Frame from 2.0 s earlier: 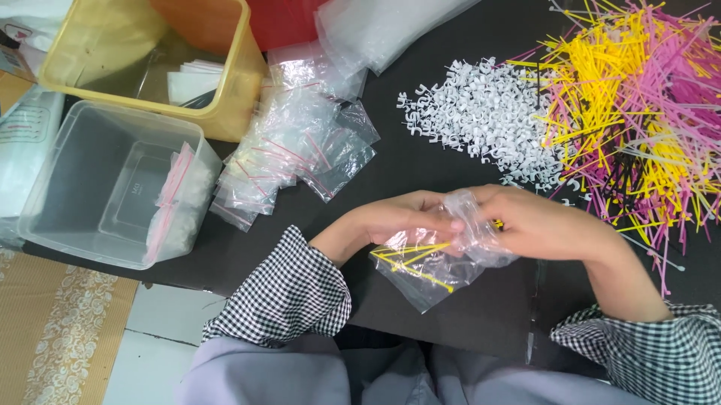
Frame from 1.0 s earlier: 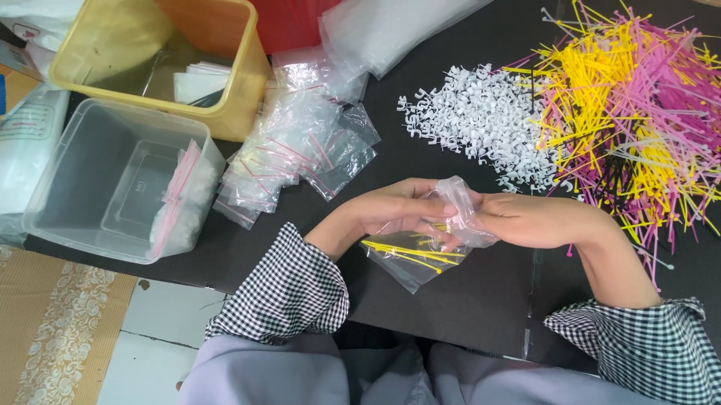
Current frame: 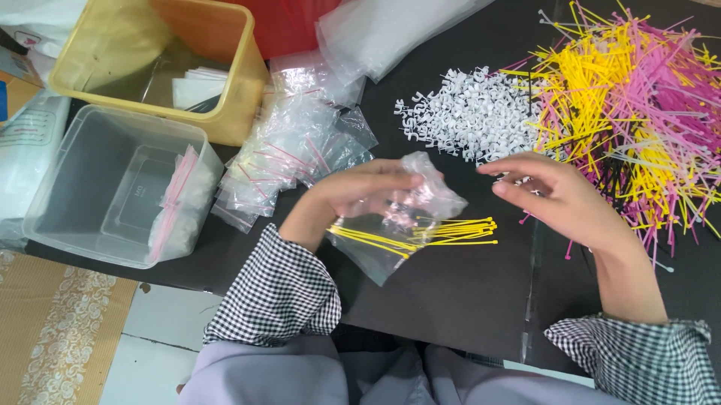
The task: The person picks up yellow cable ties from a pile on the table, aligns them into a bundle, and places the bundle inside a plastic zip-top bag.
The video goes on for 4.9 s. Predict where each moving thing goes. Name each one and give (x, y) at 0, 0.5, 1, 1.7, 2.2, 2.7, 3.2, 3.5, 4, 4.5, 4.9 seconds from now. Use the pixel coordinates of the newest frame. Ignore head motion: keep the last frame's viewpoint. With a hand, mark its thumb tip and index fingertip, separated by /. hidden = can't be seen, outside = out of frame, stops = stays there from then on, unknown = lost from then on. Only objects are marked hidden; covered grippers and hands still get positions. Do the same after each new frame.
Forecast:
clear plastic bag: (397, 219) (379, 246) (380, 243) (393, 245) (406, 254) (421, 221) (421, 221) (415, 241) (388, 246) (388, 248) (388, 254)
bundle of yellow cable ties: (373, 240) (354, 256) (356, 255) (369, 261) (387, 271) (410, 238) (407, 240) (404, 264) (366, 261) (365, 261) (365, 266)
small bunch of yellow cable ties: (464, 227) (458, 232) (488, 212) (473, 223) (432, 234) hidden hidden hidden hidden hidden hidden
small bunch of yellow cable ties: hidden hidden hidden hidden hidden hidden hidden hidden (463, 242) (464, 228) (485, 222)
left hand: (422, 181)/(436, 181) (425, 226)/(425, 225) (417, 220)/(429, 219) (415, 228)/(446, 215) (433, 232)/(460, 221) (422, 212)/(456, 177) (423, 213)/(458, 180) (426, 191)/(449, 189) (423, 218)/(433, 217) (416, 221)/(431, 223) (418, 231)/(431, 233)
right hand: (496, 191)/(481, 172) (485, 231)/(483, 227) (528, 224)/(524, 223) (516, 239)/(508, 232) (463, 243)/(458, 238) (469, 217)/(430, 206) (427, 249)/(437, 230) (443, 223)/(429, 190) (480, 237)/(475, 225) (499, 236)/(493, 232) (522, 244)/(518, 236)

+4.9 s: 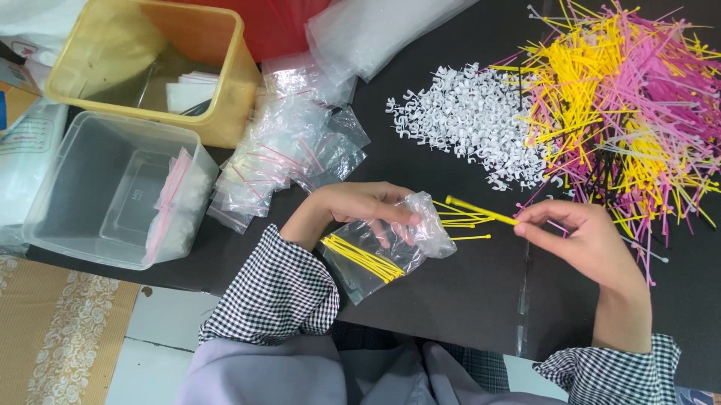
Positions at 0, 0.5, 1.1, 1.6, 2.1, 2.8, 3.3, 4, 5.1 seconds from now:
clear plastic bag: (385, 245) (391, 251) (403, 235) (415, 214) (402, 211) (390, 217) (390, 221) (399, 244) (404, 250)
bundle of yellow cable ties: (363, 258) (370, 261) (390, 250) (411, 228) (389, 233) (373, 234) (374, 240) (380, 258) (389, 260)
small bunch of yellow cable ties: (482, 211) (464, 240) (414, 229) hidden hidden hidden hidden hidden hidden
small bunch of yellow cable ties: hidden (461, 217) (461, 217) (461, 217) (461, 217) (449, 219) (487, 189) (486, 201) (402, 246)
left hand: (414, 220)/(428, 223) (413, 236)/(444, 225) (427, 208)/(454, 196) (412, 206)/(449, 169) (417, 167)/(425, 169) (418, 178)/(424, 179) (413, 186)/(429, 188) (426, 217)/(443, 217) (438, 217)/(453, 216)
right hand: (519, 232)/(515, 225) (506, 248)/(493, 243) (449, 219)/(428, 220) (458, 230)/(434, 207) (482, 173)/(471, 148) (479, 232)/(481, 228) (513, 220)/(510, 209) (524, 221)/(520, 214) (451, 243)/(445, 262)

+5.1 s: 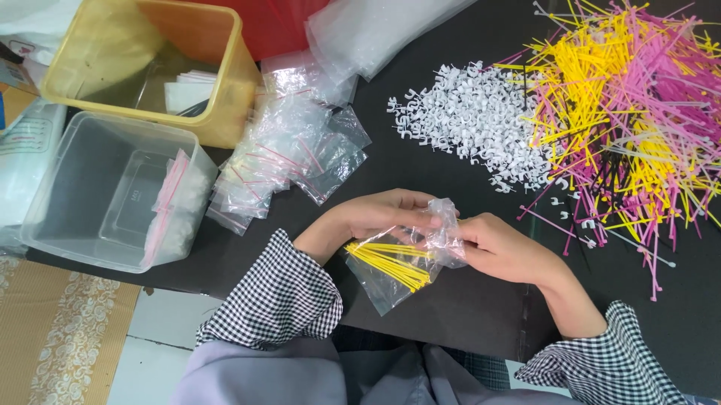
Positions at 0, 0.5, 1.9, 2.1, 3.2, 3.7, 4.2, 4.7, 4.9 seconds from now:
clear plastic bag: (406, 254) (413, 232) (394, 239) (395, 243) (404, 255) (415, 234) (419, 231) (420, 223) (420, 222)
bundle of yellow cable ties: (390, 264) (402, 243) (377, 252) (378, 255) (393, 257) (405, 240) (407, 239) (411, 237) (410, 233)
few yellow cable ties: hidden hidden (451, 229) (456, 230) (401, 242) hidden hidden hidden hidden
left hand: (440, 221)/(455, 220) (428, 207)/(459, 184) (427, 206)/(433, 204) (430, 211)/(436, 209) (436, 242)/(457, 218) (430, 211)/(457, 185) (432, 216)/(461, 189) (427, 197)/(456, 174) (429, 196)/(457, 175)
right hand: (453, 247)/(447, 266) (484, 213)/(436, 225) (460, 236)/(464, 235) (469, 234)/(472, 234) (444, 245)/(436, 254) (472, 216)/(442, 219) (428, 255)/(453, 250) (446, 230)/(442, 225) (431, 232)/(454, 234)

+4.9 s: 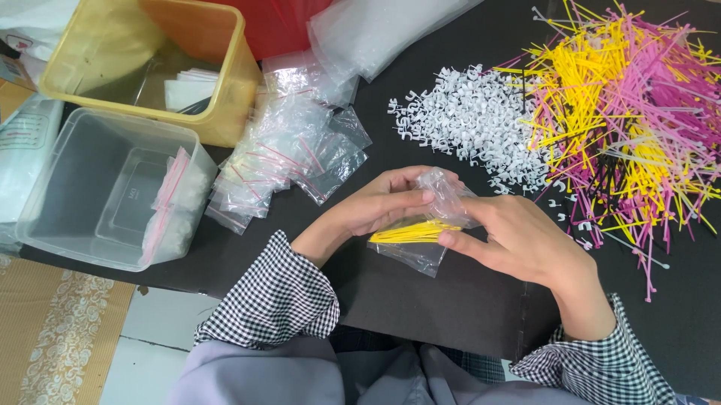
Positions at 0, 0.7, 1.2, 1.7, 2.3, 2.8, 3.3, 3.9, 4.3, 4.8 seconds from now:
clear plastic bag: (425, 222) (424, 209) (436, 203) (449, 205) (450, 201) (457, 195) (426, 181) (422, 183) (425, 188) (435, 191)
bundle of yellow cable ties: (415, 233) (416, 228) (434, 228) (436, 219) (439, 217) (448, 222) (431, 204) (428, 207) (429, 212) (436, 218)
left hand: (434, 196)/(462, 175) (418, 173)/(443, 158) (426, 172)/(434, 140) (441, 195)/(449, 196) (439, 191)/(448, 188) (446, 199)/(454, 193) (433, 185)/(441, 181) (442, 196)/(441, 187) (446, 199)/(449, 194) (449, 205)/(455, 199)
right hand: (436, 232)/(458, 234) (466, 204)/(469, 167) (459, 197)/(449, 201) (465, 202)/(460, 196) (472, 201)/(465, 188) (484, 186)/(476, 183) (458, 223)/(457, 182) (450, 214)/(451, 221) (451, 212)/(453, 217) (472, 192)/(465, 193)

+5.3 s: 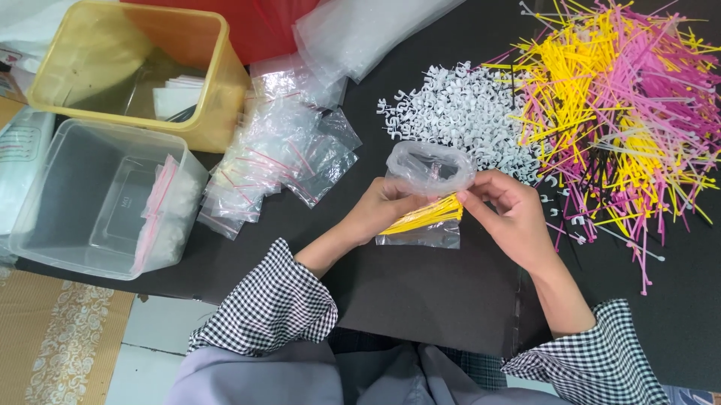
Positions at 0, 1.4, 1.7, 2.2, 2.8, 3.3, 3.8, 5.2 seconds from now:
clear plastic bag: (425, 195) (453, 186) (450, 184) (455, 191) (454, 178) (460, 180) (435, 219) (436, 255)
bundle of yellow cable ties: (424, 216) (441, 210) (440, 209) (444, 216) (445, 203) (445, 206) (430, 247) (424, 282)
left hand: (434, 198)/(440, 197) (435, 200)/(443, 191) (429, 195)/(436, 189) (441, 210)/(446, 188) (443, 222)/(440, 199) (437, 221)/(433, 212) (437, 222)/(441, 210) (448, 240)/(449, 260)
right hand: (458, 195)/(457, 191) (474, 191)/(477, 175) (480, 184)/(484, 172) (483, 190)/(490, 175) (479, 189)/(470, 181) (481, 195)/(472, 187) (462, 226)/(449, 202) (454, 212)/(473, 211)

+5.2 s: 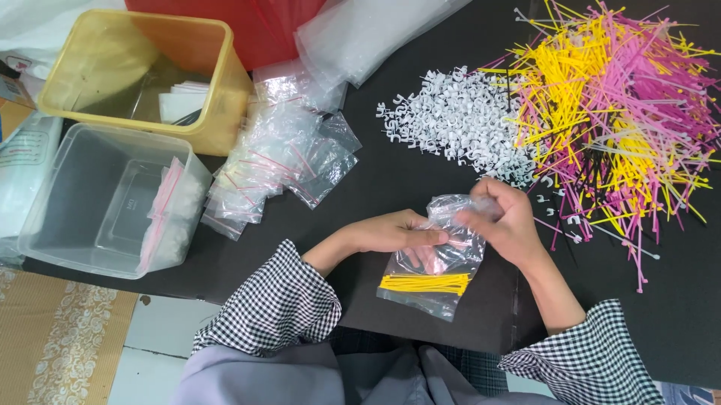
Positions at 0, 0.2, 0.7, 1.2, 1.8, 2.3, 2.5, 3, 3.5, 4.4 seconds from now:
clear plastic bag: (437, 256) (435, 257) (431, 259) (430, 254) (438, 253) (438, 245) (441, 243) (436, 251) (434, 251) (397, 265)
bundle of yellow cable ties: (425, 283) (423, 282) (414, 281) (412, 277) (410, 281) (411, 271) (411, 269) (404, 273) (401, 273) (368, 288)
left hand: (448, 241)/(450, 261) (446, 240)/(459, 254) (445, 242)/(461, 252) (446, 244)/(460, 254) (447, 246)/(452, 262) (446, 233)/(459, 247) (445, 231)/(457, 241) (443, 241)/(455, 249) (440, 246)/(448, 252) (435, 214)/(446, 211)
right hand: (454, 214)/(473, 213) (448, 205)/(456, 210) (474, 194)/(466, 161) (465, 187)/(467, 191) (504, 168)/(451, 167) (496, 192)/(491, 184) (505, 184)/(509, 171) (500, 186)/(485, 185) (504, 187)/(500, 183) (455, 213)/(465, 202)

